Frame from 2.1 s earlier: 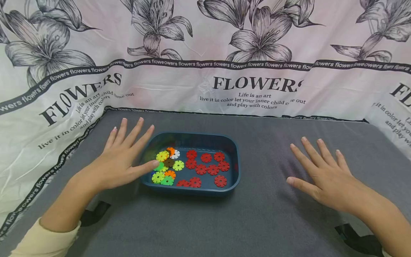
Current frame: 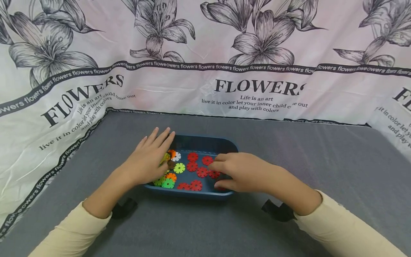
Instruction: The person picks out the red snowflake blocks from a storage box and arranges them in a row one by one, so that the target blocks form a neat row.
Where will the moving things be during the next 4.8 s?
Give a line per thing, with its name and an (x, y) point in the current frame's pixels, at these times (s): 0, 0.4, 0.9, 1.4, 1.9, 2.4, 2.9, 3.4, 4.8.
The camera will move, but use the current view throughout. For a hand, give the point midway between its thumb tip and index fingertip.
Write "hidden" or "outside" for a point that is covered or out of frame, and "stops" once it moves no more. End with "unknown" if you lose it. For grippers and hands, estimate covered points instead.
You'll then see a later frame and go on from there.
red snowflake block: (184, 187) (184, 187) (186, 187) (189, 187) (193, 185) (204, 173) (220, 162) (236, 152) (247, 158)
left hand: (175, 147) (170, 145) (165, 143) stops
right hand: (216, 178) (193, 188) (191, 190) (192, 188) (196, 181) (209, 170) (226, 158) (242, 148) (251, 155)

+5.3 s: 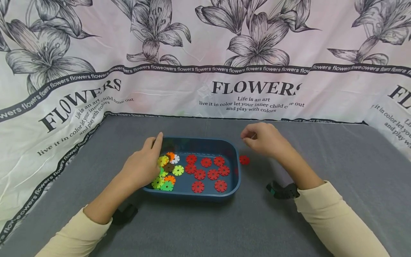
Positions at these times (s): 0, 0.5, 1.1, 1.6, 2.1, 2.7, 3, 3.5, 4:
red snowflake block: (220, 186) (220, 186) hidden hidden (203, 177) (206, 180) (206, 181) (206, 182) (209, 174)
red snowflake block: (198, 187) (198, 187) (198, 187) (189, 185) (193, 174) stops
right hand: (245, 140) (210, 174) (204, 188) (197, 192) (201, 182) (208, 183) (208, 183) (208, 176) (212, 168)

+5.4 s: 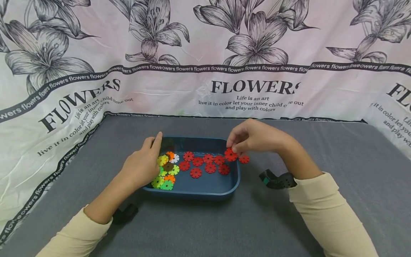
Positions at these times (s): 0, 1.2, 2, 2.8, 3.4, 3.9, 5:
red snowflake block: (231, 154) (255, 157) stops
right hand: (235, 150) (258, 153) (256, 160) (255, 160) (255, 160) (255, 160) (190, 174)

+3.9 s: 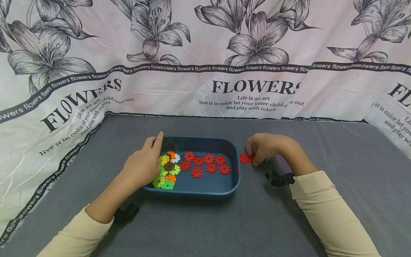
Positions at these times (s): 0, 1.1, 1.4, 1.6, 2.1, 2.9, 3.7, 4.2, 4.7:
red snowflake block: (196, 173) (196, 173) (191, 182) (191, 183) (192, 183) (195, 176) (204, 167) (215, 163) (226, 153)
right hand: (255, 160) (191, 173) (194, 180) (192, 181) (194, 183) (197, 173) (209, 164) (221, 161) (230, 151)

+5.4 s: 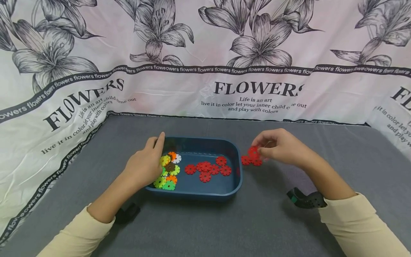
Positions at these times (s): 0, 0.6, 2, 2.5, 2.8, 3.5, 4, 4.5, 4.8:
red snowflake block: (254, 153) (267, 158) (266, 162) stops
right hand: (258, 150) (268, 155) (268, 163) (260, 152) (237, 147) (195, 175) (196, 176) (195, 173) (198, 168)

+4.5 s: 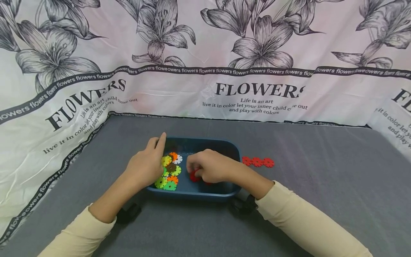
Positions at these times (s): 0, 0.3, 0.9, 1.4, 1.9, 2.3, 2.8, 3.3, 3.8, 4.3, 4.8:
red snowflake block: (195, 176) (197, 173) (206, 165) (218, 161) (233, 157) (248, 157) (268, 160) (282, 162) (281, 163) stops
right hand: (196, 174) (199, 169) (211, 162) (223, 158) (238, 155) (252, 154) (270, 159) (283, 159) (281, 164) stops

